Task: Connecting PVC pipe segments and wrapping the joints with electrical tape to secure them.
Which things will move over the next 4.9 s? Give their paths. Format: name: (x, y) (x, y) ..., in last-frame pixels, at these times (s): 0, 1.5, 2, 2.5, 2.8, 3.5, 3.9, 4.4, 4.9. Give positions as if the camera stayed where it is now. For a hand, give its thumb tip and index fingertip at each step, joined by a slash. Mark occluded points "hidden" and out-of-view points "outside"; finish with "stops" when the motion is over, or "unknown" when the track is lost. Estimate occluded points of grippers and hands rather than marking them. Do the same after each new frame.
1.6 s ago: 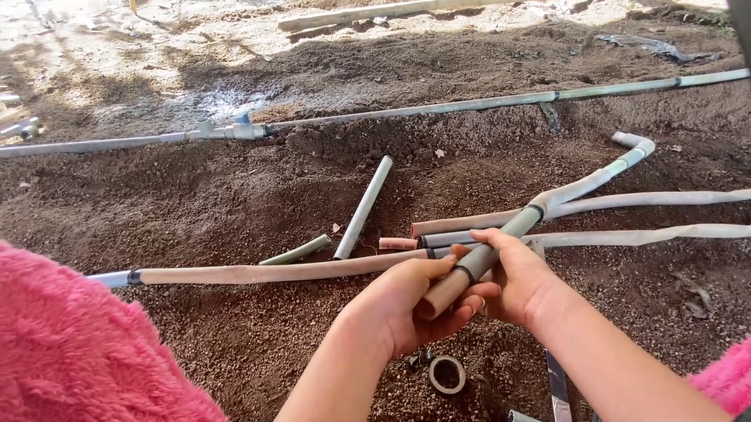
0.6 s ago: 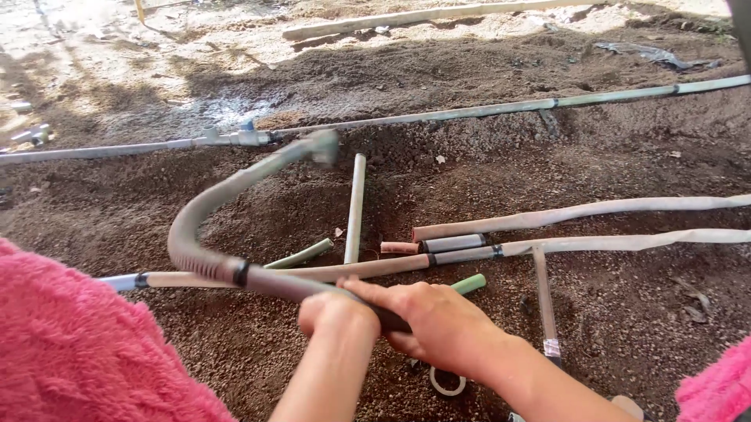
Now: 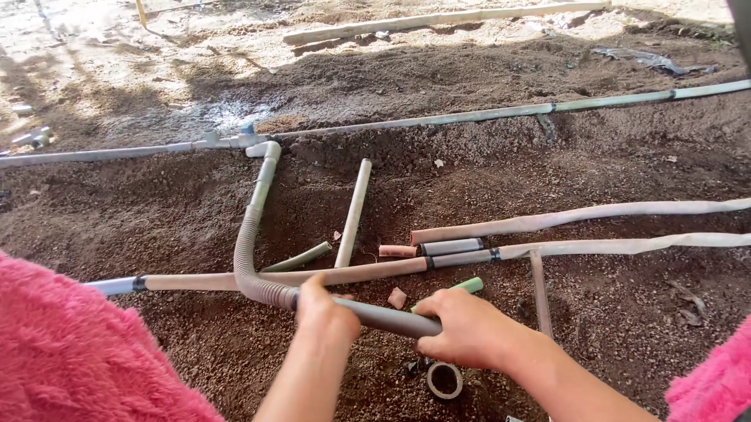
gray pipe assembly with corrugated hose: (293, 299) (359, 230) (275, 366) (230, 314) (216, 345) (211, 361) (216, 366) stops
short gray PVC pipe: (451, 247) (451, 247) (451, 247) (451, 247) (451, 247) (445, 249) (422, 227) (386, 266) (359, 242)
strip of black electrical tape: hidden hidden hidden hidden hidden (472, 245) (460, 224) (417, 264) (397, 243)
strip of black electrical tape: (420, 250) (420, 250) (420, 250) (420, 250) (420, 250) (417, 255) (385, 233) hidden hidden
left hand: (319, 274)/(327, 294) (355, 271)/(341, 263) (417, 300)/(393, 364) (393, 296)/(355, 286) (380, 285)/(387, 279) (397, 290)/(382, 291) (378, 229)/(397, 258) (370, 263)/(369, 253) (307, 220)/(315, 215)
right hand: (427, 348)/(430, 347) (447, 275)/(454, 310) (412, 295)/(430, 325) (465, 259)/(437, 273) (422, 258)/(413, 285) (468, 238)/(473, 244) (459, 219)/(453, 230) (410, 270)/(415, 270) (412, 249)/(411, 252)

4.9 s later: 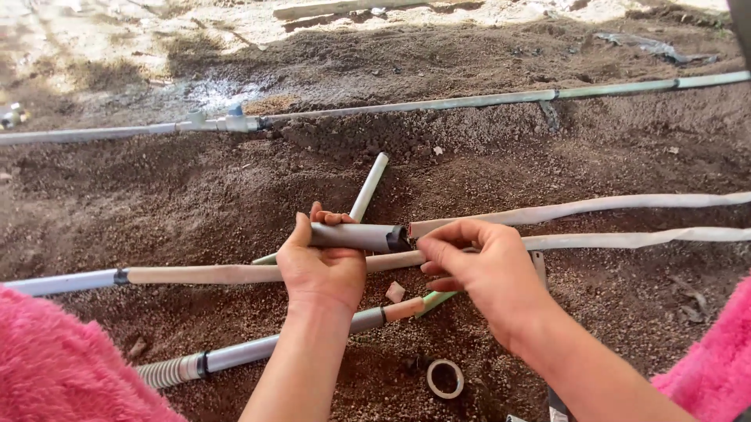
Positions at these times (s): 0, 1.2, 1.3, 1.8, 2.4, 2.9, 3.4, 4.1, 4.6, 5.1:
short gray PVC pipe: (358, 237) (367, 245) (363, 241) (359, 240) (367, 251) (377, 257) (349, 260) (355, 265) (348, 286) (376, 278)
strip of black electrical tape: hidden hidden hidden (310, 235) (320, 236) (332, 240) (303, 268) (317, 255) (308, 264) (335, 273)
left hand: (302, 211)/(311, 206) (324, 209)/(326, 207) (304, 210)/(315, 222) (349, 209)/(349, 218) (363, 221)/(363, 224) (372, 223)/(380, 231) (353, 239)/(364, 238) (370, 243)/(374, 259) (365, 267)/(359, 272) (379, 256)/(393, 268)
right hand: (417, 248)/(416, 251) (406, 254)/(404, 270) (397, 250)/(401, 261) (408, 239)/(401, 259) (410, 267)/(409, 291) (426, 277)/(417, 296) (398, 253)/(400, 277) (392, 274)/(406, 313) (379, 298)/(399, 338) (398, 274)/(417, 306)

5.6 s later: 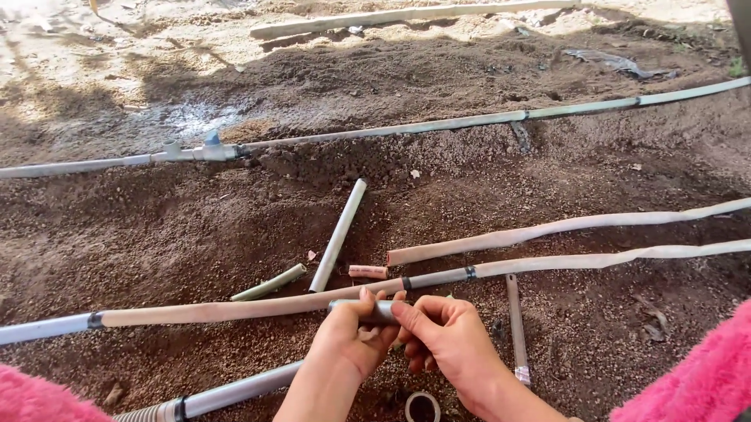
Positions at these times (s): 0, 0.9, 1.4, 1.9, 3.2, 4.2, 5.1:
short gray PVC pipe: (373, 312) (360, 283) (353, 281) (331, 283) (344, 273) (360, 278) (383, 272)
strip of black electrical tape: hidden (370, 283) (398, 279) (401, 279) hidden (406, 326) (406, 326)
strip of black electrical tape: hidden hidden hidden (287, 293) (309, 240) (388, 280) (407, 249)
left hand: (370, 290)/(379, 292) (349, 264)/(373, 270) (339, 263)/(359, 264) (317, 270)/(324, 276) (350, 261)/(345, 243) (351, 294)/(379, 262) (394, 279)/(390, 264)
right hand: (393, 305)/(405, 336) (386, 288)/(400, 310) (412, 264)/(409, 268) (421, 257)/(429, 267) (422, 305)/(414, 299) (391, 285)/(383, 270) (419, 258)/(412, 247)

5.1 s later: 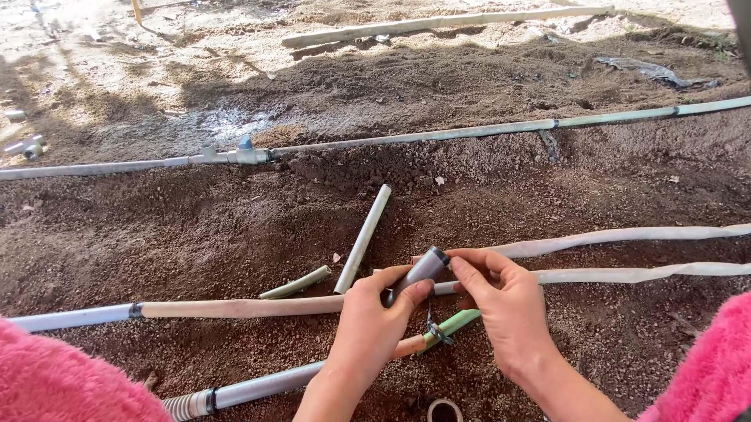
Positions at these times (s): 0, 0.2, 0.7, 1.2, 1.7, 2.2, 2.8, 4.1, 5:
short gray PVC pipe: (415, 277) (406, 276) (407, 281) (415, 288) (415, 286) (417, 289) (418, 293) (411, 299) (420, 303)
strip of black electrical tape: (440, 256) (433, 259) (436, 263) (441, 271) (441, 268) (441, 272) (442, 274) (431, 281) (443, 284)
left hand: (427, 285)/(422, 269) (415, 293)/(412, 263) (403, 300)/(413, 266) (423, 307)/(419, 278) (418, 306)/(420, 277) (422, 309)/(423, 281) (420, 311)/(419, 286) (418, 315)/(417, 292) (426, 322)/(429, 296)
right hand: (452, 264)/(444, 254) (442, 268)/(437, 259) (440, 271)/(436, 264) (448, 280)/(432, 267) (449, 282)/(425, 261) (445, 281)/(430, 265) (444, 283)/(425, 270) (436, 285)/(414, 282) (451, 289)/(430, 279)

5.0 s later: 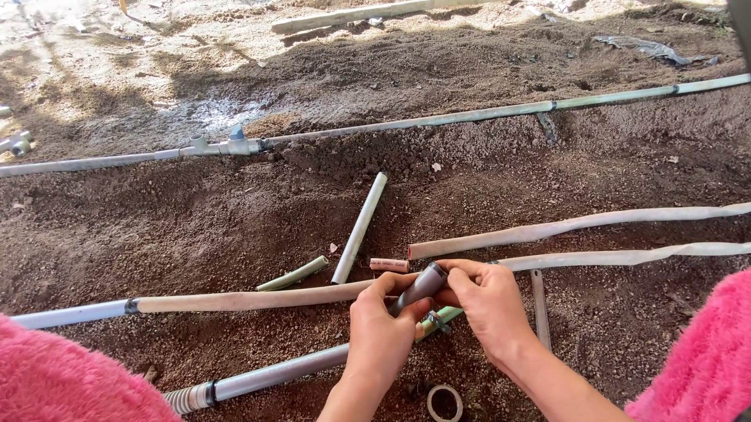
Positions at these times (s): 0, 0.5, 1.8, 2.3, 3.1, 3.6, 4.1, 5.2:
gray pipe assembly with corrugated hose: (211, 393) (211, 393) (211, 393) (211, 393) (211, 393) (211, 393) (211, 393) (154, 356)
short gray PVC pipe: (417, 291) (414, 284) (412, 291) (401, 308) (380, 298) (358, 292) (395, 302) (441, 304)
strip of black electrical tape: (439, 271) (430, 261) (435, 266) (425, 265) (419, 263) hidden hidden hidden
left hand: (423, 309)/(425, 283) (422, 293)/(420, 276) (401, 276)/(419, 295) (392, 262)/(417, 290) (374, 268)/(399, 270) (338, 286)/(359, 281) (380, 281)/(392, 288) (281, 329)/(268, 351)
right hand: (447, 276)/(426, 266) (439, 272)/(420, 261) (443, 269)/(450, 277) (439, 268)/(454, 274) (440, 266)/(445, 267) (472, 289)/(460, 291) (400, 311)/(406, 320) (452, 273)/(451, 283)

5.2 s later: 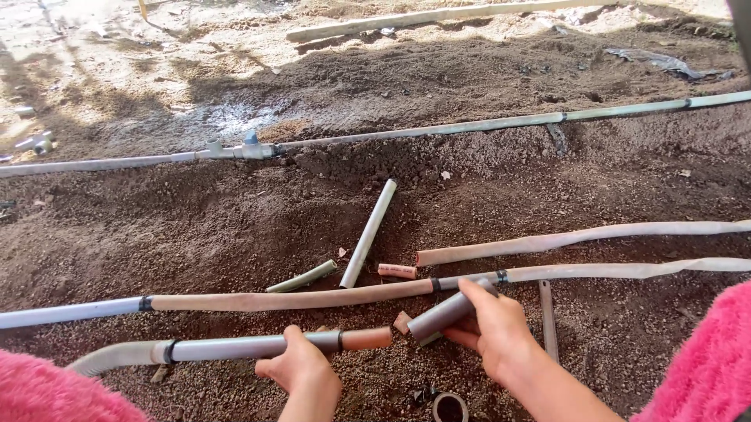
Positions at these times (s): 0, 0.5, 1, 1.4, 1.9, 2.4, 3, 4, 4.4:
gray pipe assembly with corrugated hose: (171, 351) (185, 368) (183, 363) (183, 364) (194, 375) (196, 372) (199, 374) (245, 411) (257, 397)
short gray PVC pipe: (449, 311) (443, 320) (433, 312) (392, 354) (403, 368) (405, 338) (409, 353) (423, 362) (441, 349)
left hand: (291, 330)/(278, 351) (310, 313)/(320, 321) (304, 309)/(313, 320) (322, 340)/(326, 344) (343, 344)/(345, 350) (288, 329)/(294, 337) (298, 344)/(304, 351) (364, 359)/(384, 368) (439, 360)/(417, 333)
right hand: (461, 280)/(460, 290) (466, 297)/(467, 304) (447, 299)/(446, 295) (402, 337)/(406, 350) (412, 340)/(420, 367) (410, 345)/(415, 337) (404, 342)/(439, 351) (444, 368)/(443, 356) (453, 361)/(453, 355)

